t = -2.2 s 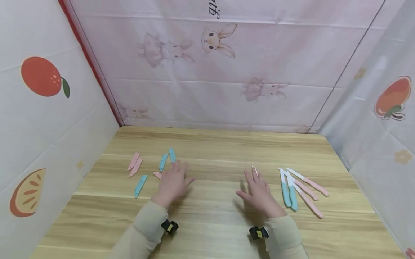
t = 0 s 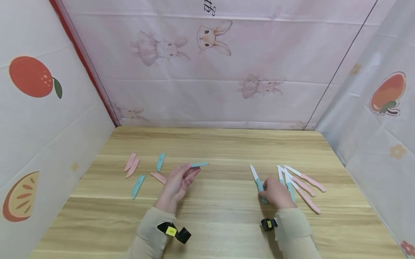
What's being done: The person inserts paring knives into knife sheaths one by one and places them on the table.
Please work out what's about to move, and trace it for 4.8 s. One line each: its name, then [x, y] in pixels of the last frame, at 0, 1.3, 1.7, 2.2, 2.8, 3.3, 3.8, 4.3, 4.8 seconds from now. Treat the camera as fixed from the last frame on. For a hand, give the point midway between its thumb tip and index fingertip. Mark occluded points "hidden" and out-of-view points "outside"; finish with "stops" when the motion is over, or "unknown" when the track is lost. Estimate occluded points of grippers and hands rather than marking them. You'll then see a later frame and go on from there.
teal knife sheath: [197, 165] [208, 180] [209, 180] [209, 180] [209, 179] [210, 180] [208, 184] [209, 183] [211, 183]
teal paring knife: [258, 183] [248, 181] [246, 180] [241, 179] [239, 177] [237, 178] [236, 183] stops
left hand: [188, 164] [198, 178] [199, 178] [200, 177] [199, 176] [200, 177] stops
right hand: [259, 192] [261, 178] [258, 178] [254, 177] [251, 177] [249, 178] [245, 180] stops

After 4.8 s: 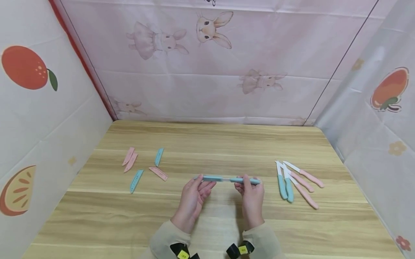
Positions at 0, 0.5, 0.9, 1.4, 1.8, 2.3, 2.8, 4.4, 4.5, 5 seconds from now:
teal knife sheath: [210, 178] [211, 178] [212, 179] [213, 180] [213, 176] [212, 161] [215, 149] [211, 157] stops
teal paring knife: [233, 180] [233, 180] [231, 180] [230, 180] [231, 176] [229, 161] [230, 149] [225, 157] stops
left hand: [200, 174] [201, 174] [202, 175] [204, 176] [204, 173] [196, 160] [200, 153] unknown
right hand: [244, 175] [243, 175] [241, 175] [240, 176] [244, 171] [252, 162] [248, 154] [240, 162] [241, 162] [259, 164]

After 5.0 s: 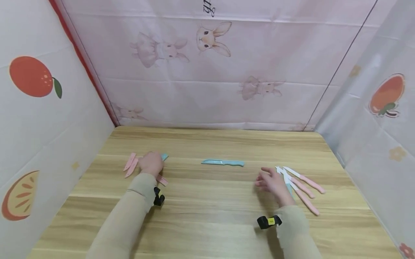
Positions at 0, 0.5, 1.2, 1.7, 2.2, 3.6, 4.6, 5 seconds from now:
teal knife sheath: [164, 158] [168, 158] [187, 180] [195, 182] [200, 186] [206, 183] stops
teal paring knife: [279, 171] [279, 171] [275, 187] [271, 183] [269, 176] [237, 180] [234, 179] [232, 180]
left hand: [156, 161] [169, 158] [184, 176] [187, 175] [189, 177] [199, 180] stops
right hand: [259, 169] [280, 182] [278, 198] [278, 190] [284, 170] [251, 180] [245, 181] [243, 181]

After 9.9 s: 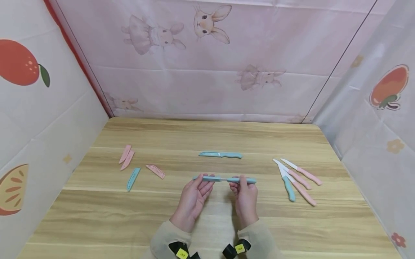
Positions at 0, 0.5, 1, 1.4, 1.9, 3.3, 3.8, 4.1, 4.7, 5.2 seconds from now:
teal knife sheath: [207, 178] [208, 179] [208, 179] [209, 179] [209, 181] [209, 165] [209, 161] stops
teal paring knife: [230, 180] [229, 180] [229, 180] [228, 181] [227, 181] [226, 166] [224, 162] stops
left hand: [201, 174] [201, 174] [202, 174] [202, 175] [203, 176] [194, 166] [199, 165] [200, 163] [199, 166] [197, 165]
right hand: [235, 175] [235, 176] [234, 176] [233, 176] [232, 177] [245, 169] [240, 167] [234, 169] stops

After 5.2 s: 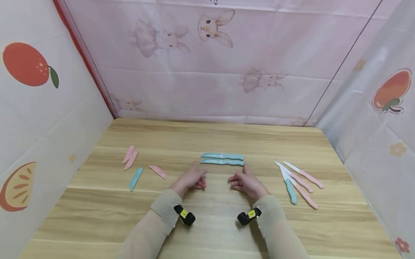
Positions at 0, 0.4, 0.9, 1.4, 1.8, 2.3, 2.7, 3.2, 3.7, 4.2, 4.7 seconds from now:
teal knife sheath: [136, 178] [137, 177] [138, 174] [143, 162] [160, 163] [173, 171] [183, 174] [204, 177] [207, 178] stops
teal paring knife: [289, 183] [289, 183] [289, 183] [289, 183] [289, 183] [284, 181] [284, 172] [268, 176] [249, 182] [247, 183] [245, 183]
right hand: [237, 169] [238, 169] [259, 164] [288, 179] [288, 189] [285, 191] [287, 171] [275, 173] [257, 178] [255, 179] [253, 179]

